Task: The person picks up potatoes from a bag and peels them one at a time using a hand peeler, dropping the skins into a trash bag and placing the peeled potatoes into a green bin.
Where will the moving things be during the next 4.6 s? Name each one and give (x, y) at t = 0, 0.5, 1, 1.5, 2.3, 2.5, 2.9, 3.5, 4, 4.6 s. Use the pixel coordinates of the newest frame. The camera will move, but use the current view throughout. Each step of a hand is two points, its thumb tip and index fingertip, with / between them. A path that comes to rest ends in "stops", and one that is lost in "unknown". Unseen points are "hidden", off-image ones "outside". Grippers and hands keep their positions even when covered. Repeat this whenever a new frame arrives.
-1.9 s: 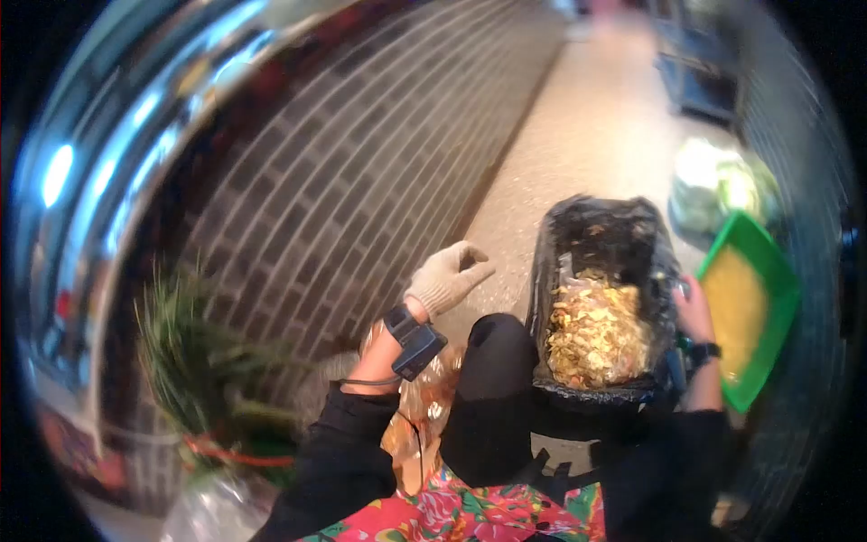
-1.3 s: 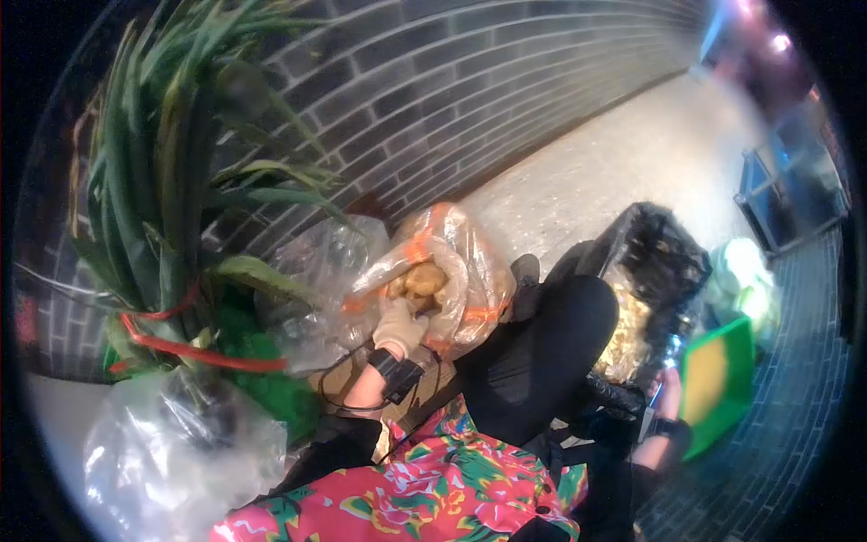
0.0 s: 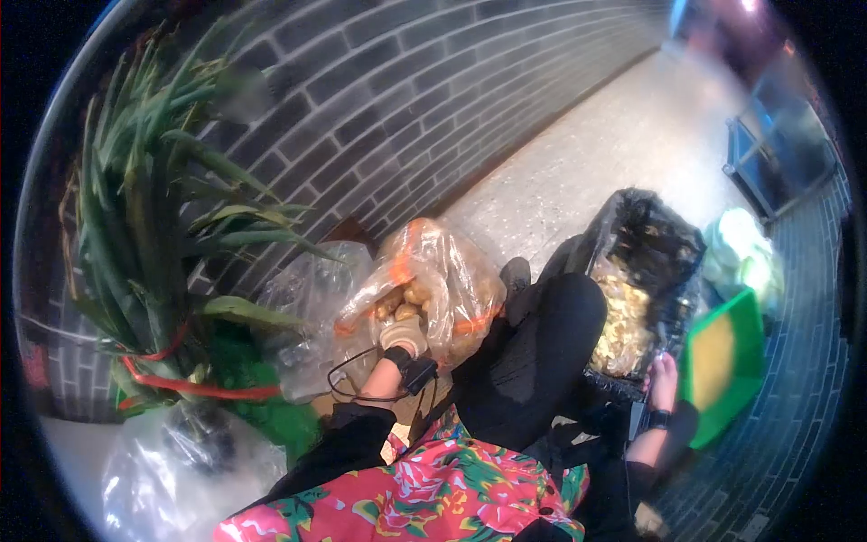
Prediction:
large potato: hidden hidden (415, 301) (660, 228) (679, 263) (684, 267) (673, 256) (665, 349) (647, 331) (675, 306)
metal hand peeler: (650, 374) (660, 337) (656, 340) (721, 350) (619, 382) (612, 385) (638, 382) (683, 375) (675, 341) (701, 342)
trash bin lined with a black bag: (637, 290) (637, 290) (637, 290) (637, 290) (637, 290) (634, 307) (622, 320) stops
left hand: (423, 337)/(416, 321) (429, 350)/(422, 337) (421, 292)/(435, 283) (651, 189)/(670, 209) (682, 238)/(683, 254) (691, 241)/(687, 253) (678, 231)/(681, 241) (675, 323)/(675, 338) (661, 307)/(652, 315) (680, 278)/(683, 292)
right hand: (657, 358)/(655, 352) (651, 347)/(654, 341) (647, 349)/(656, 341) (709, 367)/(717, 355) (614, 388)/(623, 384) (606, 390)/(617, 386) (598, 399)/(603, 400) (677, 389)/(688, 376) (666, 364)/(675, 354) (700, 357)/(706, 343)

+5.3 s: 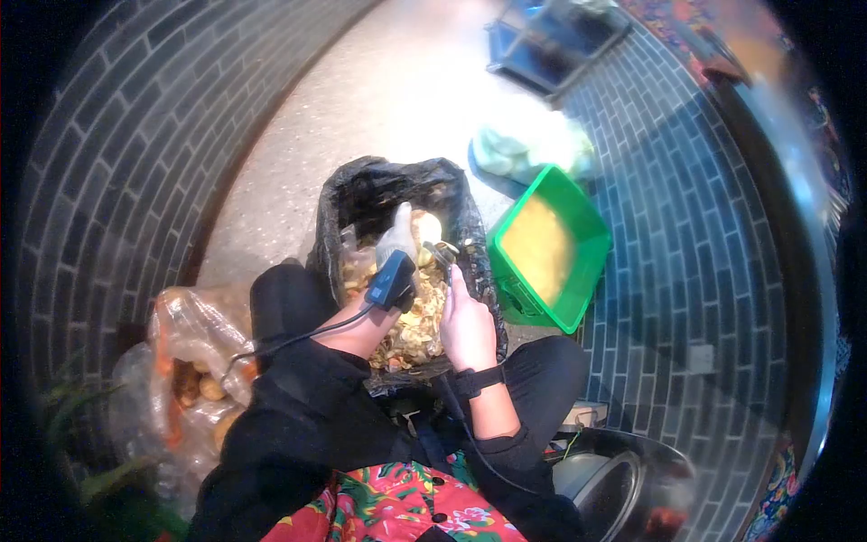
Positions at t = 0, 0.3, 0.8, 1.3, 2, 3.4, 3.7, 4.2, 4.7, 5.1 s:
large potato: (424, 236) (408, 223) (449, 241) (423, 223) (438, 225) (439, 235) (421, 227) (432, 225) (432, 238) (430, 220)
metal hand peeler: (446, 262) (421, 282) (491, 244) (448, 252) (472, 233) (470, 246) (450, 252) (490, 242) (461, 257) (440, 268)
left hand: (401, 212)/(411, 222) (377, 198)/(404, 202) (438, 200)/(459, 220) (410, 199)/(422, 208) (429, 199)/(431, 204) (436, 209)/(445, 221) (427, 216)/(429, 218) (421, 200)/(437, 207) (429, 214)/(437, 227) (418, 191)/(433, 203)
right hand: (447, 294)/(454, 271) (429, 309)/(431, 289) (494, 261)/(496, 239) (451, 284)/(458, 262) (474, 251)/(479, 234) (470, 259)/(478, 243) (453, 279)/(459, 263) (494, 256)/(498, 240) (462, 281)/(469, 267) (453, 287)/(454, 271)

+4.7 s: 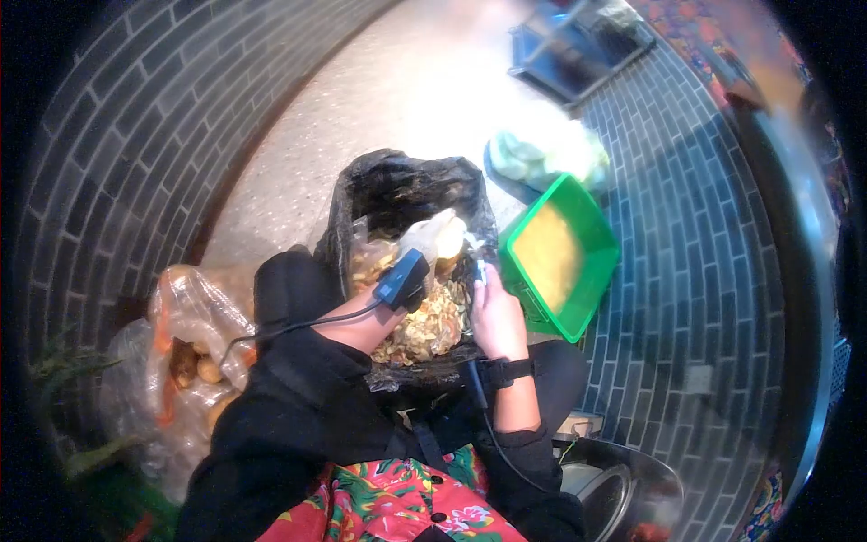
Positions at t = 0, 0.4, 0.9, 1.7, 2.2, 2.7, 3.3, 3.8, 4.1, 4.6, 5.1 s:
large potato: (450, 237) (450, 219) (461, 235) (458, 230) (440, 230) (459, 229) (447, 221) (430, 202) (453, 218) (424, 207) (438, 215)
metal hand peeler: (478, 259) (457, 268) (500, 243) (509, 234) (461, 245) (497, 235) (492, 247) (439, 255) (487, 231) (438, 258) (464, 231)
left hand: (449, 213)/(455, 227) (440, 189)/(454, 202) (458, 200)/(471, 217) (455, 199)/(469, 211) (428, 199)/(442, 210) (456, 197)/(460, 207) (442, 188)/(454, 200) (418, 172)/(430, 181) (443, 185)/(456, 195) (411, 183)/(424, 191) (428, 190)/(434, 195)
right hand: (477, 283)/(485, 269) (469, 288)/(471, 273) (504, 256)/(508, 240) (515, 249)/(518, 224) (464, 284)/(474, 253) (499, 247)/(504, 219) (496, 270)/(499, 248) (447, 288)/(449, 263) (493, 252)/(498, 231) (440, 295)/(446, 267) (465, 261)/(472, 236)

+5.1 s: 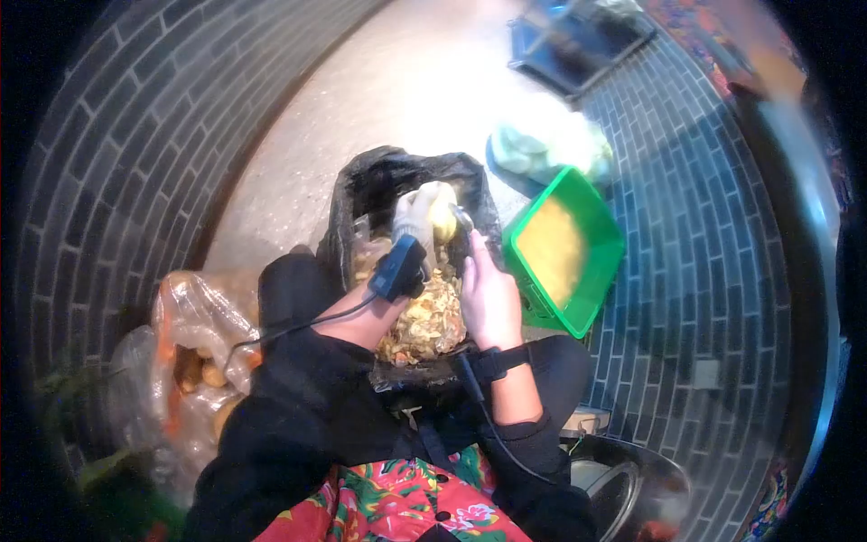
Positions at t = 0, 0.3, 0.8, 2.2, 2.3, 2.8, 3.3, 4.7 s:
large potato: (439, 213) (428, 212) (457, 216) (436, 211) (432, 210) (430, 195) (444, 209) (478, 231)
metal hand peeler: (466, 229) (448, 243) (503, 235) (458, 236) (452, 233) (475, 237) (475, 230) (463, 242)
left hand: (428, 188)/(435, 192) (437, 187)/(434, 195) (452, 184)/(466, 191) (436, 199)/(436, 203) (443, 199)/(436, 200) (410, 168)/(431, 175) (427, 179)/(452, 184) (481, 226)/(487, 230)
right hand: (467, 261)/(474, 234) (447, 283)/(457, 253) (509, 251)/(510, 231) (460, 279)/(470, 254) (453, 277)/(465, 252) (479, 267)/(484, 243) (479, 261)/(484, 240) (482, 253)/(489, 255)

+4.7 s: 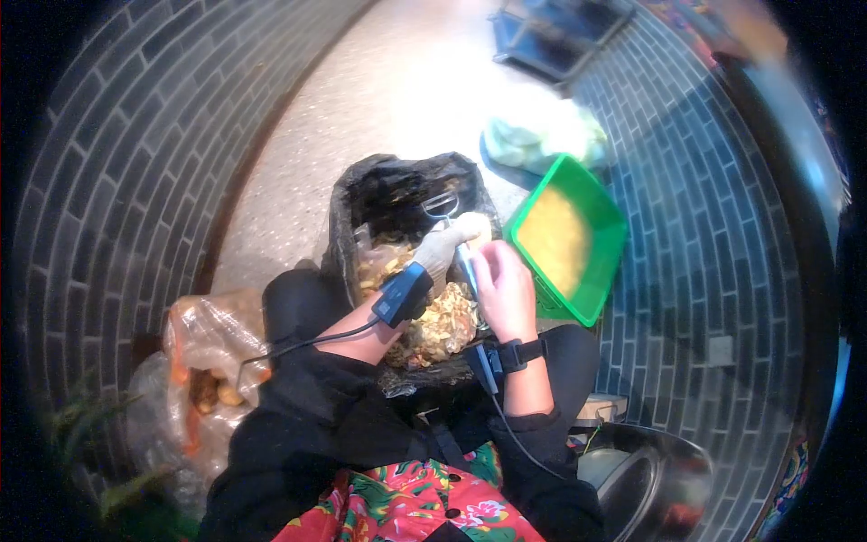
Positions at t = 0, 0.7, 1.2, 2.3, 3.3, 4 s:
left hand: (475, 225)/(481, 228) (463, 215)/(473, 225) stops
right hand: (477, 252)/(485, 253) (761, 457)/(684, 515) (739, 433)/(673, 518) (748, 448)/(682, 519) (728, 407)/(658, 476) outside

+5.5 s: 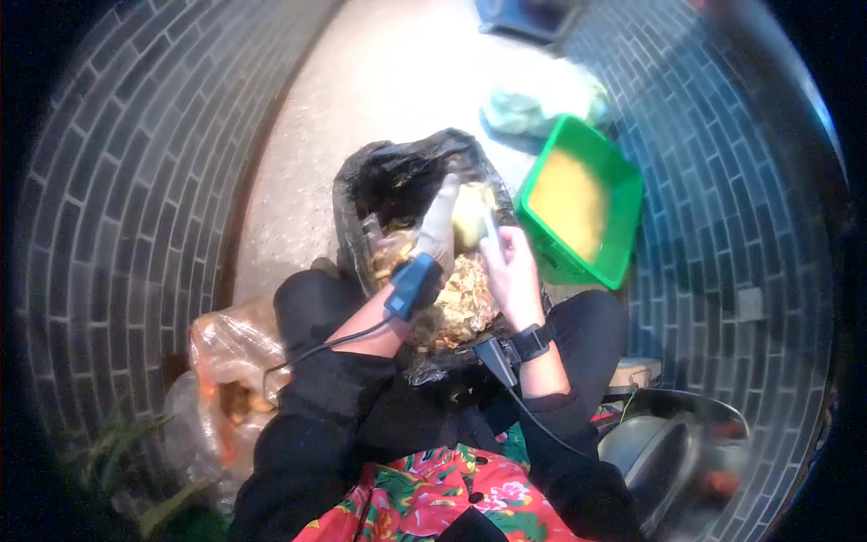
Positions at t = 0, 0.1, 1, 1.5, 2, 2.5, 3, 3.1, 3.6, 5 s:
large potato: (471, 214) (471, 209) (419, 190) (455, 210) (418, 195) (438, 193) (413, 198) (403, 193) (436, 189) (402, 195)
metal hand peeler: (490, 228) (510, 217) (456, 253) (495, 216) (452, 249) (485, 198) (448, 237) (441, 251) (486, 201) (437, 249)
left hand: (461, 183)/(478, 190) (457, 182)/(478, 189) (404, 168)/(418, 171) (444, 178)/(463, 184) (392, 170)/(414, 175) (414, 159)/(441, 168) (384, 169)/(412, 174) (372, 171)/(404, 173) (414, 156)/(442, 162) (388, 167)/(407, 179)
right hand: (484, 241)/(489, 241) (500, 246)/(503, 249) (478, 277)/(476, 254) (502, 229)/(501, 203) (459, 275)/(460, 249) (495, 215)/(493, 189) (455, 267)/(457, 236) (452, 281)/(453, 252) (496, 219)/(495, 194) (451, 277)/(449, 246)

